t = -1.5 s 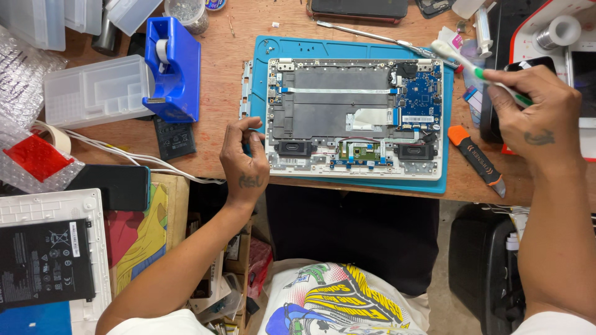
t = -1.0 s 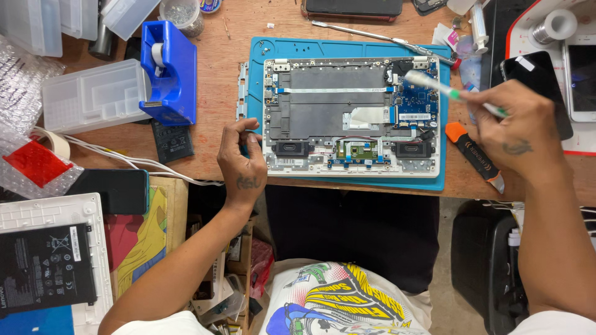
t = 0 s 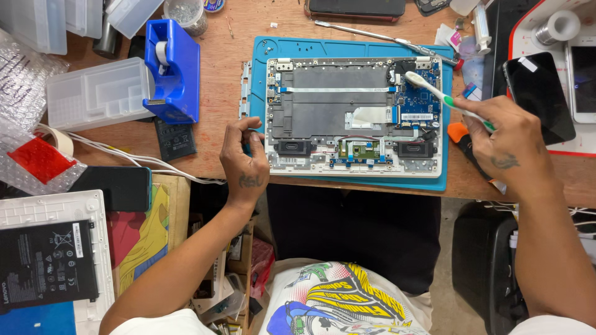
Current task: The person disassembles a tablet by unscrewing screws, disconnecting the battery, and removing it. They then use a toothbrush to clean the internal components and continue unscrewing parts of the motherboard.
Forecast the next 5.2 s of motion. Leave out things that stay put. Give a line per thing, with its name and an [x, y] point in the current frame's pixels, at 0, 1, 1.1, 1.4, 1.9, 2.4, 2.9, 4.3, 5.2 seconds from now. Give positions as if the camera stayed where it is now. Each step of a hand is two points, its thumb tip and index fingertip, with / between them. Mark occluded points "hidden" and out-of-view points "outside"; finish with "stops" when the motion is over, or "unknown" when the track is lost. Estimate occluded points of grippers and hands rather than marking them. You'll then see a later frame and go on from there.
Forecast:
white and green toothbrush: [449, 100] [434, 109] [433, 109] [427, 114] [422, 106] [424, 108] [425, 101] [432, 107] [431, 102]
right hand: [466, 118]/[459, 100] [439, 129]/[439, 111] [438, 130]/[438, 110] [434, 136]/[433, 115] [431, 122]/[429, 107] [428, 125]/[428, 111] [428, 118]/[428, 103] [435, 124]/[437, 109] [432, 119]/[434, 103]

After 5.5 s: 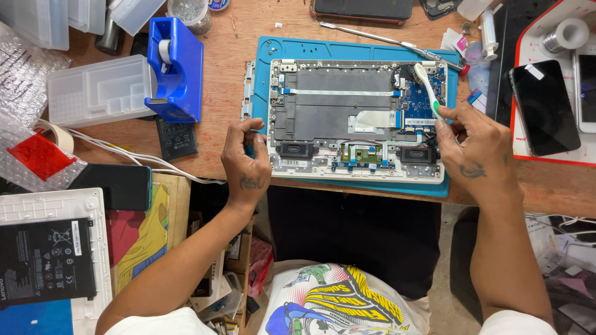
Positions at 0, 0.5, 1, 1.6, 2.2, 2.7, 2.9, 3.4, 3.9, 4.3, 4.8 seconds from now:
white and green toothbrush: [437, 107] [430, 115] [432, 115] [432, 114] [430, 110] [439, 107] [425, 132] [491, 89] [467, 80] [459, 99] [475, 104]
right hand: [437, 122]/[441, 106] [432, 130]/[434, 116] [435, 131]/[437, 117] [434, 131]/[437, 118] [436, 123]/[437, 111] [444, 123]/[445, 108] [436, 141]/[434, 127] [500, 102]/[498, 89] [493, 96]/[476, 83] [483, 102]/[475, 88] [494, 110]/[490, 95]

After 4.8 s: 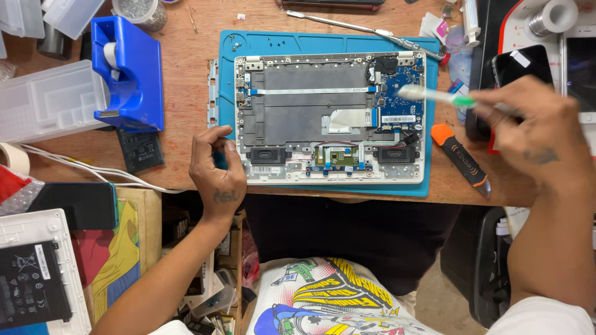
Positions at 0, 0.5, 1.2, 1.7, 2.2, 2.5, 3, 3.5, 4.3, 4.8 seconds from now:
white and green toothbrush: [462, 100] [451, 99] [443, 102] [432, 105] [431, 106] [431, 107] [429, 110] [434, 106] [448, 94] [441, 120]
right hand: [482, 106]/[477, 91] [455, 114]/[454, 103] [456, 109]/[459, 99] [444, 112]/[448, 103] [442, 112]/[445, 103] [442, 113]/[444, 104] [441, 115]/[444, 106] [445, 114]/[448, 104] [455, 108]/[457, 98] [457, 125]/[459, 113]

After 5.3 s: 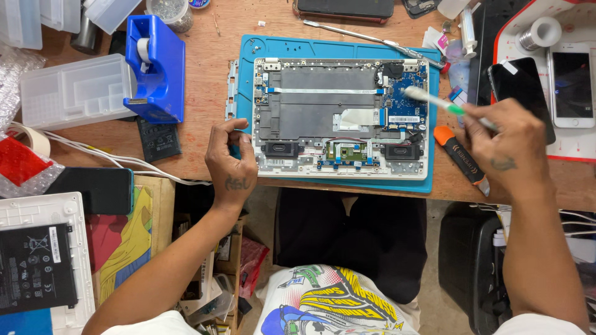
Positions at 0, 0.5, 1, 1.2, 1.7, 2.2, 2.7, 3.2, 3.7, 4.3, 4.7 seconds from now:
white and green toothbrush: [454, 109] [448, 126] [491, 105] [490, 91] [470, 109] [469, 109] [469, 105] [507, 87] stops
opened white tablet with blue motherboard: [341, 118] [341, 118] [341, 118] [341, 118] [341, 118] [341, 118] [341, 118] [341, 118] [348, 112] [349, 112] [350, 107]
left hand: [243, 136]/[244, 123] [242, 136]/[243, 122] [241, 136]/[241, 120] [256, 137]/[258, 124] [358, 149]/[376, 140] [362, 151]/[371, 140] [356, 162]/[360, 158] [311, 193]/[314, 188] [262, 161]/[245, 146] [270, 163]/[245, 146] [278, 147]/[261, 129]
right hand: [468, 118]/[469, 107] [460, 128]/[462, 119] [489, 120]/[491, 112] [489, 122]/[492, 103] [457, 135]/[462, 125] [448, 140]/[456, 131] [443, 144]/[459, 132] [445, 115]/[441, 94] [441, 126]/[447, 98] [438, 131]/[442, 105] [458, 81]/[463, 68]

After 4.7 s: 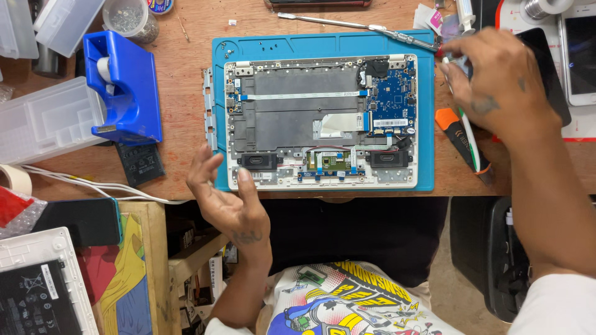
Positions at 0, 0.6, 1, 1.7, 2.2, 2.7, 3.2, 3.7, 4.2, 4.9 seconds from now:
silver screwdriver with red cap: [412, 40] [412, 32] [438, 16] [458, 15] [458, 15] [449, 18] [424, 53] [417, 62] stops
left hand: [245, 171]/[222, 156] [345, 60]/[344, 63] [360, 65]/[361, 56] [365, 64]/[378, 59] [359, 65]/[371, 64] [372, 60]/[380, 49] [365, 67]/[378, 49] [363, 63]/[375, 54] [365, 63]/[373, 57] [364, 57]/[375, 47]
right hand: [442, 68]/[447, 53] [434, 44]/[446, 42] [449, 30]/[455, 20] [437, 36]/[443, 25] [433, 35]/[440, 23] [423, 32]/[432, 27] [404, 55]/[407, 48] [400, 66]/[398, 54] stops

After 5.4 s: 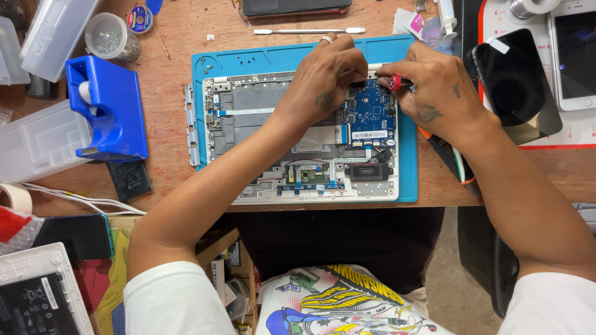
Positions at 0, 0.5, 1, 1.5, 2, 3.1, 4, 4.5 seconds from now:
silver screwdriver with red cap: [394, 82] [395, 82] [397, 84] [398, 84] [399, 85] [383, 84] stops
left hand: [356, 76]/[359, 74] [358, 74]/[363, 67] [346, 79]/[358, 73] [342, 79]/[356, 75] [329, 63]/[333, 63] [350, 81]/[354, 76] [348, 77]/[344, 74] [349, 82]/[349, 78]
right hand: [386, 81]/[380, 69] [386, 81]/[381, 69] [391, 80]/[382, 71] [390, 82]/[382, 71] [384, 82]/[383, 71] [372, 80]/[365, 76] [367, 83]/[361, 78] [364, 85]/[362, 81]

